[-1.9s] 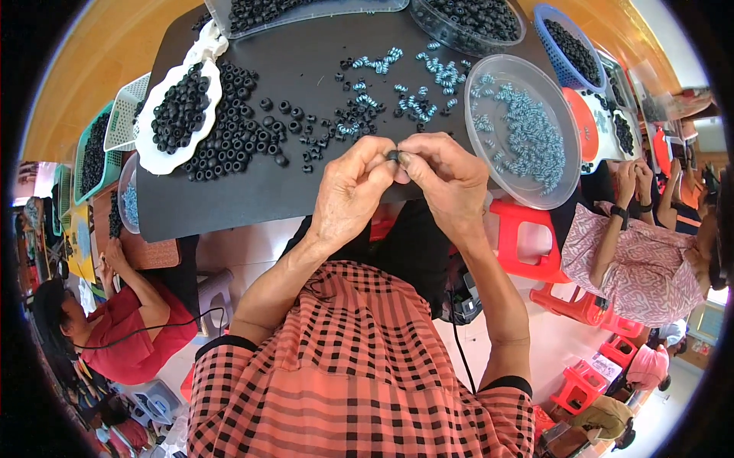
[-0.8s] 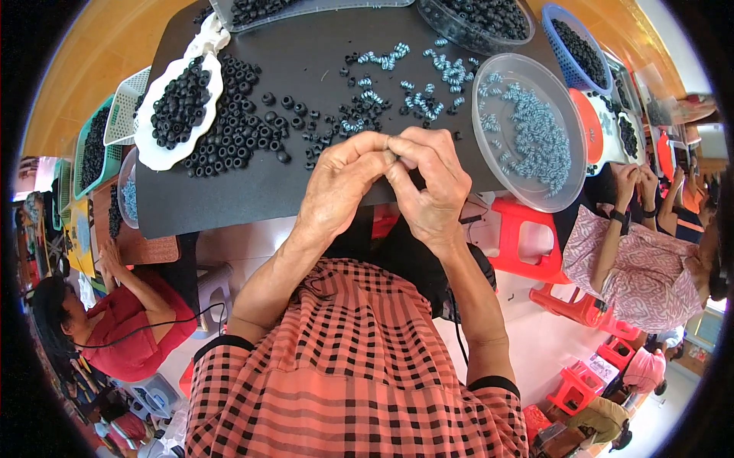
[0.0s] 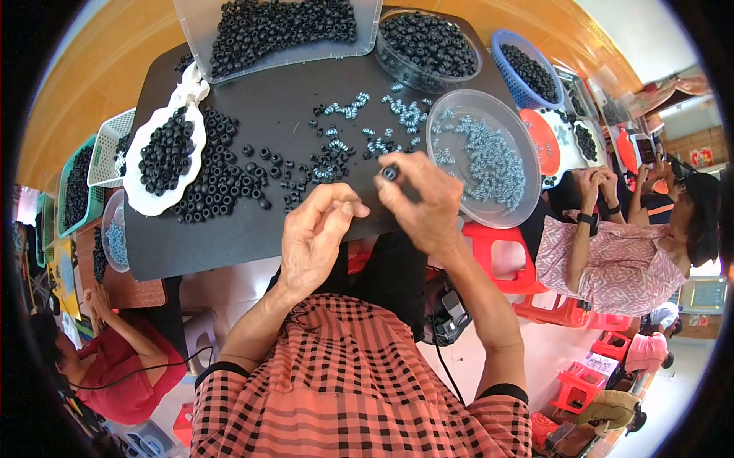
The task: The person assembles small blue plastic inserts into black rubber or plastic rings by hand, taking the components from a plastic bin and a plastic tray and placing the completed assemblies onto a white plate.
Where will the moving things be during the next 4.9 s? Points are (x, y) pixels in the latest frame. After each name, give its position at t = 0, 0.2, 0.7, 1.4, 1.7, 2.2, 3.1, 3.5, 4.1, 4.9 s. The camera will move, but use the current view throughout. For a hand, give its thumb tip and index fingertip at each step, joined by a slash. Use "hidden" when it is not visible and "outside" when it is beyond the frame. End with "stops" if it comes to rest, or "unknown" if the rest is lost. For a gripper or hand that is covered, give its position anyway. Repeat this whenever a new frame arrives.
black ring: (390, 173) (404, 139) hidden hidden hidden hidden hidden hidden hidden hidden
black ring: hidden hidden hidden hidden hidden (286, 156) (327, 200) (339, 202) (341, 205) (342, 209)
left hand: (348, 207)/(356, 199) (348, 209)/(360, 200) (223, 323)/(182, 310) (162, 436)/outside (325, 330)/(328, 323) (320, 248)/(331, 247) (313, 202)/(327, 199) (333, 202)/(348, 199) (336, 207)/(346, 204) (336, 214)/(348, 212)
right hand: (382, 181)/(387, 163) (396, 144)/(401, 135) (420, 46)/(433, 32) (362, 165)/(358, 165) (295, 158)/(292, 145) (292, 160)/(280, 148) (334, 212)/(330, 191) (347, 215)/(343, 192) (389, 195)/(390, 178) (373, 167)/(375, 145)

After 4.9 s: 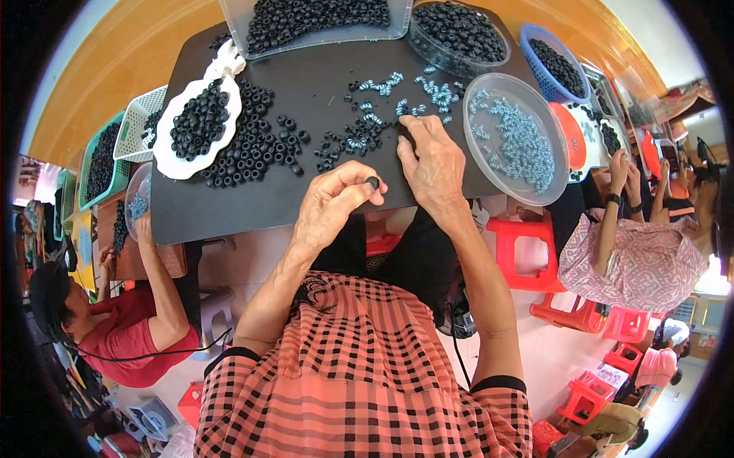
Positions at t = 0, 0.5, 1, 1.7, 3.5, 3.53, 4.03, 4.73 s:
black ring: (373, 182) (381, 180) (373, 177) (370, 163) (382, 162) (382, 163) (376, 163) (369, 156)
left hand: (367, 187)/(378, 185) (371, 185)/(384, 185) (367, 182)/(379, 176) (363, 167)/(379, 163) (379, 168)/(388, 167) (378, 169)/(389, 168) (368, 165)/(384, 166) (362, 160)/(378, 157)
right hand: (404, 144)/(406, 123) (397, 145)/(388, 124) (393, 142)/(390, 127) (394, 160)/(392, 149) (394, 164)/(390, 155) (393, 165)/(389, 156) (402, 135)/(397, 126) (396, 137)/(394, 131)

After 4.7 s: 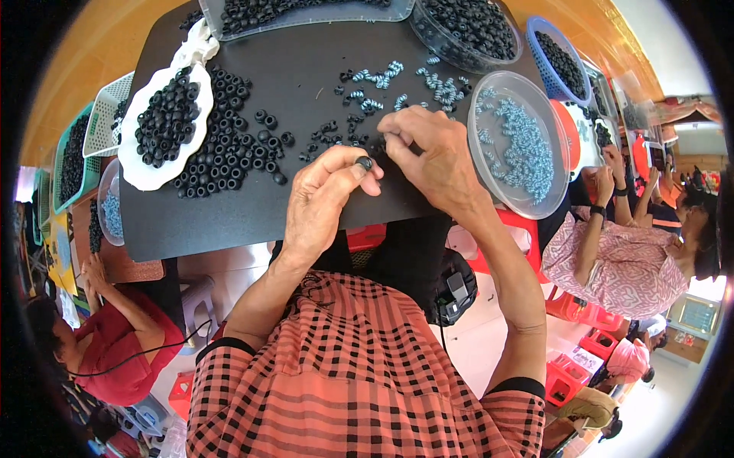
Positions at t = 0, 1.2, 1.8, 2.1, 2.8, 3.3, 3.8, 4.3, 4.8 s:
black ring: (364, 164) (364, 171) (371, 177) (371, 177) (374, 178) (374, 174) (375, 175) (380, 172) (484, 46)
left hand: (356, 168)/(373, 165) (353, 176)/(373, 172) (364, 182)/(382, 181) (366, 184)/(380, 180) (370, 187)/(383, 179) (366, 182)/(381, 171) (362, 178)/(377, 171) (362, 172)/(379, 175) (348, 175)/(368, 186)
right hand: (394, 139)/(392, 133) (384, 174)/(381, 162) (383, 180)/(377, 161) (386, 178)/(378, 162) (384, 183)/(384, 168) (382, 189)/(377, 155) (370, 182)/(374, 154) (369, 183)/(375, 154) (472, 53)/(475, 45)

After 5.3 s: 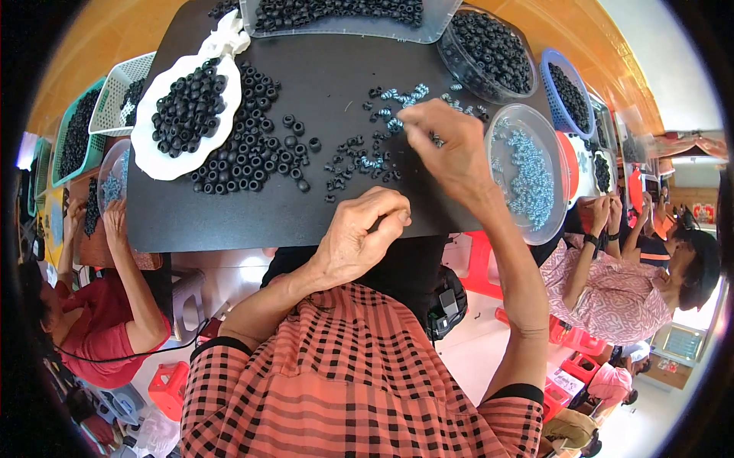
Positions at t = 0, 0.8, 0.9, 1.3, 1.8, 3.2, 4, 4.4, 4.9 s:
left hand: (398, 215)/(403, 212) (398, 214)/(403, 213) (397, 213)/(403, 211) (399, 215)/(403, 214) (397, 212)/(408, 210) (394, 209)/(400, 209) (402, 216)/(406, 213) (381, 233)/(386, 232) (300, 228)/(317, 229)
right hand: (413, 128)/(405, 117) (427, 125)/(424, 116) (435, 120)/(432, 110) (417, 119)/(411, 107) (454, 119)/(450, 109) (426, 191)/(418, 182) (430, 178)/(422, 169) (378, 153)/(367, 138) (273, 179)/(265, 135)

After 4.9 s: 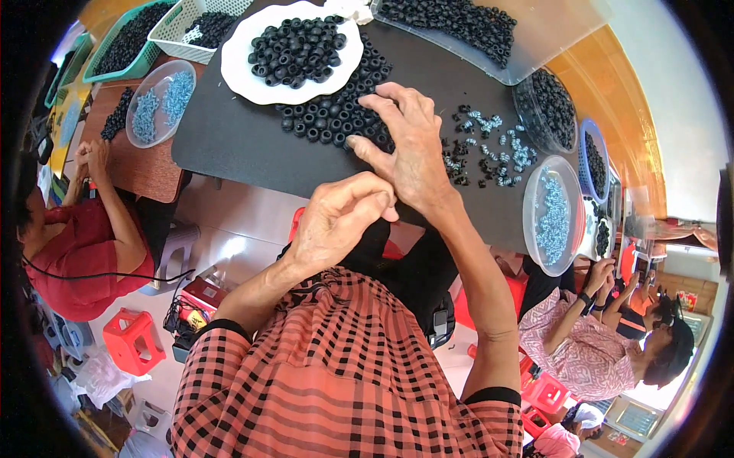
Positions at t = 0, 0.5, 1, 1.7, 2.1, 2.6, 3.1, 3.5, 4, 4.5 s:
large handful of black rings: (367, 118) (367, 114) (417, 114) (428, 121) stops
left hand: (381, 197)/(393, 204) (356, 188)/(366, 194) (383, 193)/(388, 199) (342, 172)/(352, 177) (222, 91)/(216, 73) (231, 36)/(234, 41) (230, 35)/(234, 41) (230, 39)/(247, 31) (233, 41)/(237, 41) (238, 37)/(244, 39)
right hand: (358, 146)/(368, 104) (348, 135)/(350, 105) (397, 123)/(400, 99) (389, 166)/(387, 158) (385, 166)/(384, 158) (386, 165)/(385, 158) (387, 167)/(386, 158) (387, 169)/(385, 162) (384, 170)/(383, 162) (381, 172)/(382, 163)

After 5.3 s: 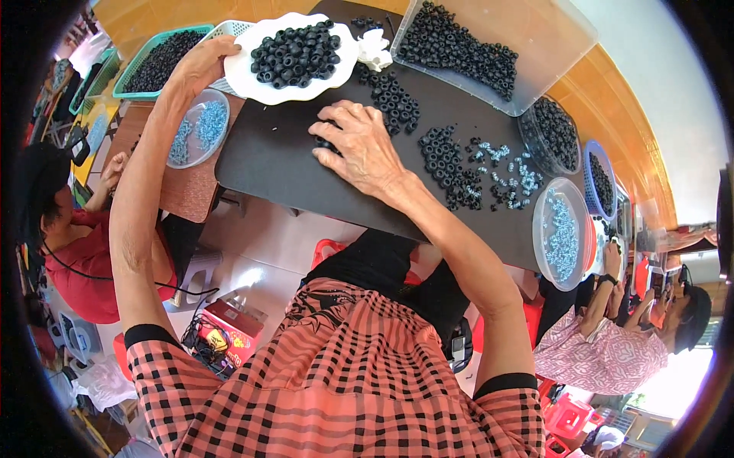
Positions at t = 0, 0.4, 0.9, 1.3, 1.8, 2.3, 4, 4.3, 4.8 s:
white plate of black rings: (291, 57) (292, 65) (279, 73) (272, 75) (284, 68) (287, 65) (329, 112) stops
crumpled white cloth: (373, 49) (373, 49) (366, 50) (352, 52) (372, 67) (427, 76) (414, 93) (405, 97) (422, 90)
small handful of black rings: (333, 137) (391, 135) (416, 156) stops
left hand: (239, 47)/(247, 46) (238, 53)/(251, 49) (227, 62)/(235, 60) (221, 68)/(230, 65) (233, 58)/(242, 55) (235, 55)/(246, 51) (281, 85)/(291, 86) (288, 82)/(293, 86) (282, 86)/(276, 84)
right hand: (320, 157)/(316, 132) (377, 145)/(377, 129) (378, 69)/(375, 54) (362, 43)/(357, 37) (377, 90)/(370, 77) (431, 94)/(426, 85) (427, 110)/(422, 103) (419, 116)/(416, 103) (442, 81)/(439, 73)

